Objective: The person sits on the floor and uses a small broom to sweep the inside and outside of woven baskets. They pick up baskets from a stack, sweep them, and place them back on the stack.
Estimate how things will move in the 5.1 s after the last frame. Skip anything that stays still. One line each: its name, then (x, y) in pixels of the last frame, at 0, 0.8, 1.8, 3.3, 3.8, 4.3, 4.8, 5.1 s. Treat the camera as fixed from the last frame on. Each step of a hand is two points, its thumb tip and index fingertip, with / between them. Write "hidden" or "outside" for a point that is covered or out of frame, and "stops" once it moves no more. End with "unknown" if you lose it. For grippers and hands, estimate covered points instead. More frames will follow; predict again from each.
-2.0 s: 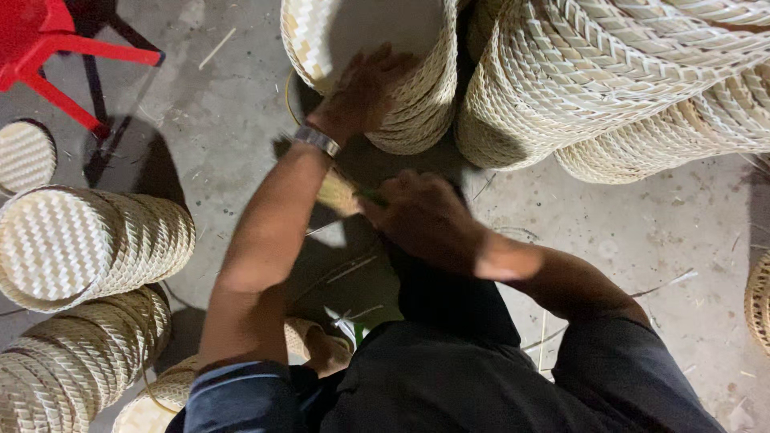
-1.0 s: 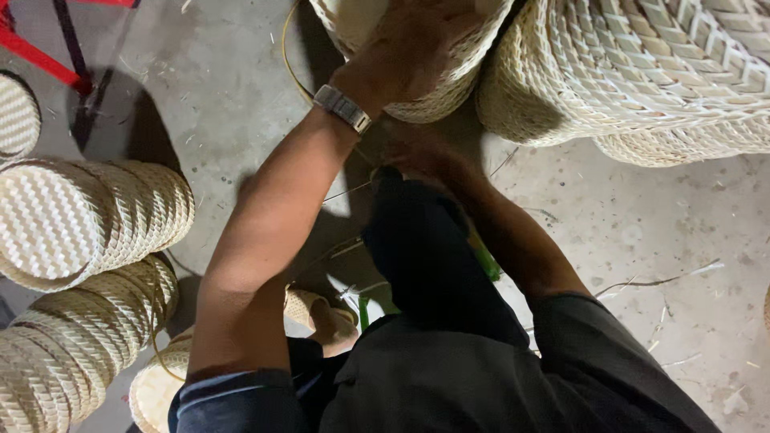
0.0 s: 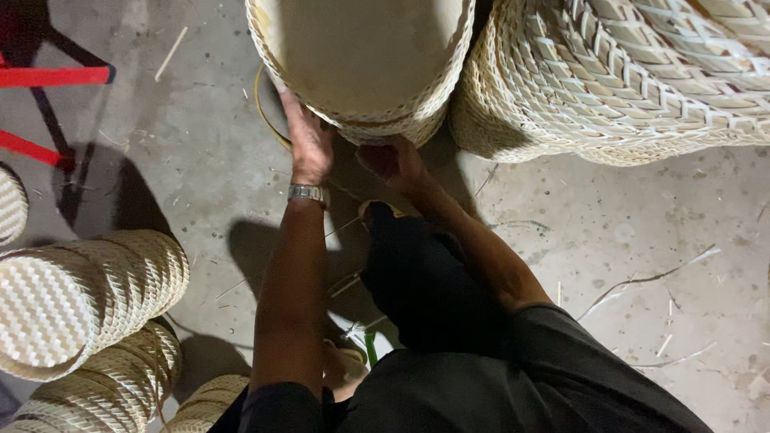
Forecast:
small straw broom with green handle: hidden hidden hidden hidden hidden (488, 284) (487, 249) (491, 251)
tall stack of round woven trays: (363, 60) (359, 57) (350, 55) (348, 55) (343, 67) (360, 58) stops
left hand: (275, 92)/(297, 77) (280, 93)/(299, 74) (278, 111)/(294, 93) (269, 116)/(270, 96) (261, 121)/(278, 102) (209, 202)/(182, 177) outside outside
right hand: (385, 136)/(374, 136) (378, 173)/(373, 170) (381, 157)/(378, 161) (396, 149)/(390, 152) (401, 184)/(402, 185) (490, 268)/(496, 257) (485, 280)/(489, 274) (485, 280)/(488, 275)

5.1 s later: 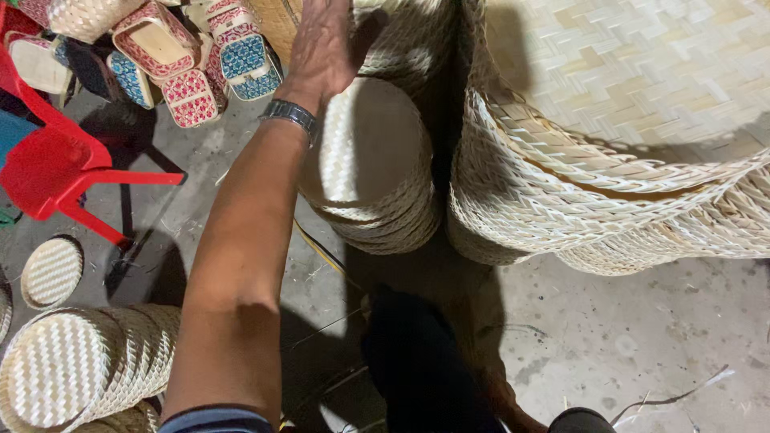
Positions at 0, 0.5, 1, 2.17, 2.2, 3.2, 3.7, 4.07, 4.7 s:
small straw broom with green handle: (476, 337) (477, 335) (480, 325) (472, 319) (471, 318) (185, 303) (209, 328) (203, 327) (210, 326)
tall stack of round woven trays: (371, 166) (371, 166) (375, 146) (369, 144) (369, 144) hidden hidden hidden hidden
long yellow strap: (315, 244) (315, 244) (315, 244) (315, 244) (315, 244) (315, 244) (315, 244) outside (137, 412)
left hand: (336, 46)/outside (294, 70)/(257, 32) (321, 142)/(294, 138) (270, 177)/(279, 176) (265, 183)/(274, 183) outside outside outside (194, 404)/(197, 394)
right hand: (471, 369)/(476, 366) (477, 364)/(481, 361) (483, 357)/(486, 357) (485, 348)/(479, 343) (485, 347)/(477, 342) (273, 329)/(277, 307) (269, 336)/(280, 316) (266, 335)/(280, 311) (258, 339)/(268, 320)

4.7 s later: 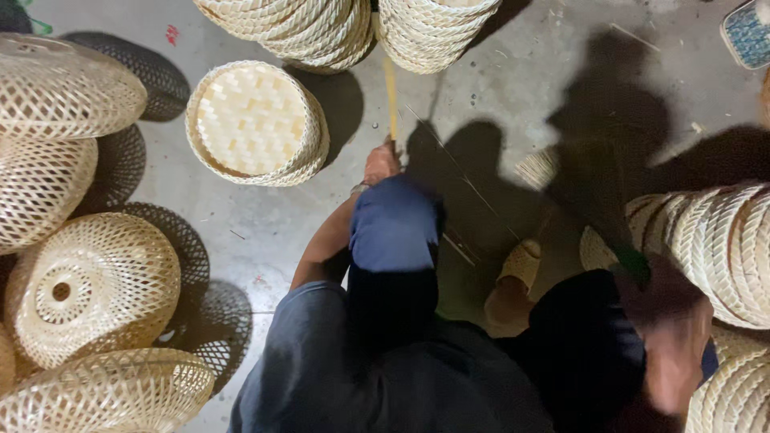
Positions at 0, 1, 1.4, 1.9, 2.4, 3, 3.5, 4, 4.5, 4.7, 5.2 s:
small straw broom with green handle: (592, 198) (601, 213) (603, 216) (574, 198) (546, 197) (530, 116) (606, 185) (678, 147) (649, 154) (638, 155) (714, 210)
long yellow strap: (391, 102) (380, 132) (350, 152) outside outside outside outside outside outside hidden hidden
round woven tray with yellowish checked weave: (249, 120) (249, 120) (249, 120) (251, 118) (219, 131) (459, 100) (473, 85) (523, 136) (493, 141) (509, 152) (597, 182)
round woven tray with pale zigzag weave: hidden hidden hidden hidden hidden (444, 104) (467, 88) (528, 145) (499, 148) (517, 161) (466, 108)
left hand: (398, 149)/(398, 143) (409, 158)/(403, 158) (348, 172)/(349, 171) (242, 161)/(232, 162) (192, 158)/(172, 153) (377, 97)/(357, 48) (403, 108)/(378, 77) (440, 137)/(428, 104) (436, 138)/(435, 120) (446, 150)/(441, 125) (395, 123)/(384, 102)
right hand: (618, 267)/(639, 270) (617, 278)/(635, 266) (621, 291)/(631, 268) (606, 259)/(635, 262) (577, 260)/(600, 257) (543, 193)/(526, 215) (608, 263)/(613, 248) (595, 207)/(608, 205) (575, 213)/(588, 214) (563, 216)/(577, 221) (637, 238)/(664, 245)

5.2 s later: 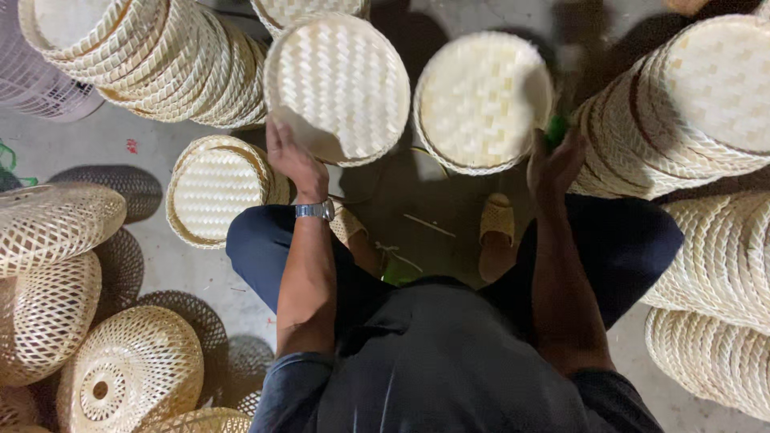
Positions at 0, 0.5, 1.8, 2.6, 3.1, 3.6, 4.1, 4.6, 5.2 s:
small straw broom with green handle: (565, 78) (389, 93) (425, 56) (410, 218) (415, 223) (428, 212) (608, 63) (575, 48) (498, 83)
round woven tray with yellowish checked weave: (484, 102) (476, 147) (476, 147) (476, 147) (476, 147) (476, 147) (476, 147) (462, 144) (475, 104)
round woven tray with pale zigzag weave: (337, 89) (378, 98) (369, 102) (702, 54) (730, 91) (715, 95) hidden hidden hidden
left hand: (284, 126)/(271, 114) (316, 118)/(304, 103) (336, 117)/(334, 97) (642, 125)/(679, 116) (659, 147)/(692, 143) (655, 163)/(691, 130) (449, 93)/(437, 79) (434, 154)/(422, 160) (421, 120)/(423, 112)
right hand: (525, 130)/(549, 125) (420, 148)/(408, 123) (473, 156)/(483, 120) (445, 221)/(440, 209) (428, 223)/(424, 213) (444, 216)/(443, 207) (601, 145)/(629, 114) (587, 133)/(605, 103) (522, 139)/(526, 113)

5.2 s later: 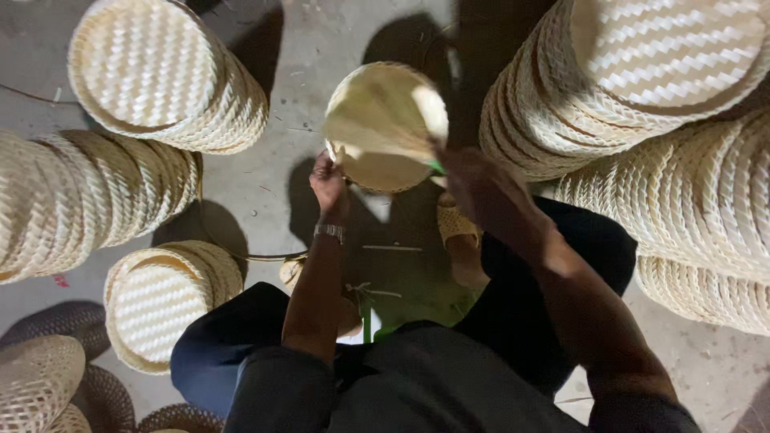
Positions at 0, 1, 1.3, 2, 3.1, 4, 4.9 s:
small straw broom with green handle: (387, 123) (396, 70) (364, 85) (355, 165) (385, 202) (393, 250) (403, 227)
round woven tray with yellowish checked weave: (385, 126) (327, 197) (303, 198) (276, 185) (293, 165) (670, 30) (672, 37)
left hand: (338, 156)/(337, 147) (283, 222)/(257, 199) (356, 245)/(350, 212) (266, 209)/(262, 189) (270, 187)/(258, 161) (584, 110)/(619, 97) (443, 157)/(454, 110)
right hand: (437, 174)/(431, 145) (398, 159)/(415, 159) (388, 159)/(404, 154) (380, 237)/(366, 207) (415, 275)/(407, 259) (415, 272)/(418, 265) (445, 253)/(433, 243)

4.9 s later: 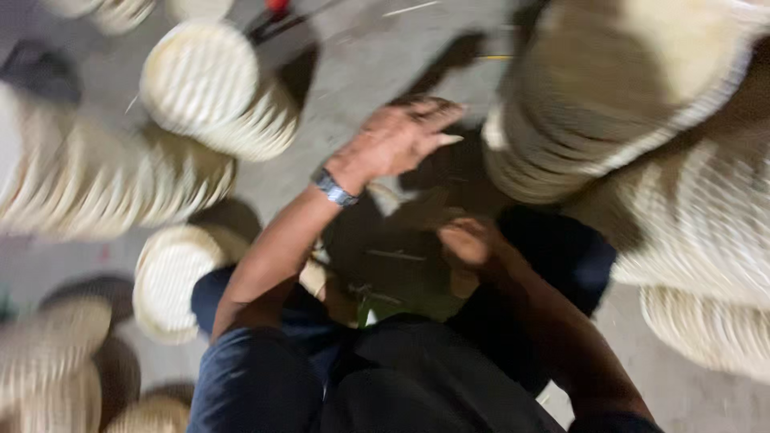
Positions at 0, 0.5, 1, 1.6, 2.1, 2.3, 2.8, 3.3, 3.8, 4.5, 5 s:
small straw broom with green handle: (409, 214) (384, 221) (387, 213) (139, 196) (185, 231) (291, 71) (331, 67) (327, 71) (199, 244) (359, 227) (376, 220)
round woven tray with white zigzag weave: (178, 285) (159, 294) (164, 285) (77, 216) (153, 175) (174, 179) (251, 173) (259, 174) (256, 167) (152, 161) (519, 48)
left hand: (444, 145)/(457, 106) (165, 306)/(131, 324) (167, 324)/(163, 326) (64, 260)/(8, 254) (148, 228)/(123, 207) (148, 230)/(118, 211) (210, 213)/(190, 191) (335, 236)/(317, 203) (234, 204)/(234, 194) (176, 188)/(166, 164) (496, 135)/(531, 111)
right hand: (445, 241)/(435, 231) (426, 232)/(421, 222) (438, 220)/(423, 208) (225, 235)/(203, 213) (276, 241)/(260, 234) (310, 159)/(309, 133) (332, 148)/(354, 138) (327, 152)/(337, 139) (309, 274)/(282, 246) (405, 238)/(391, 220) (400, 242)/(390, 231)

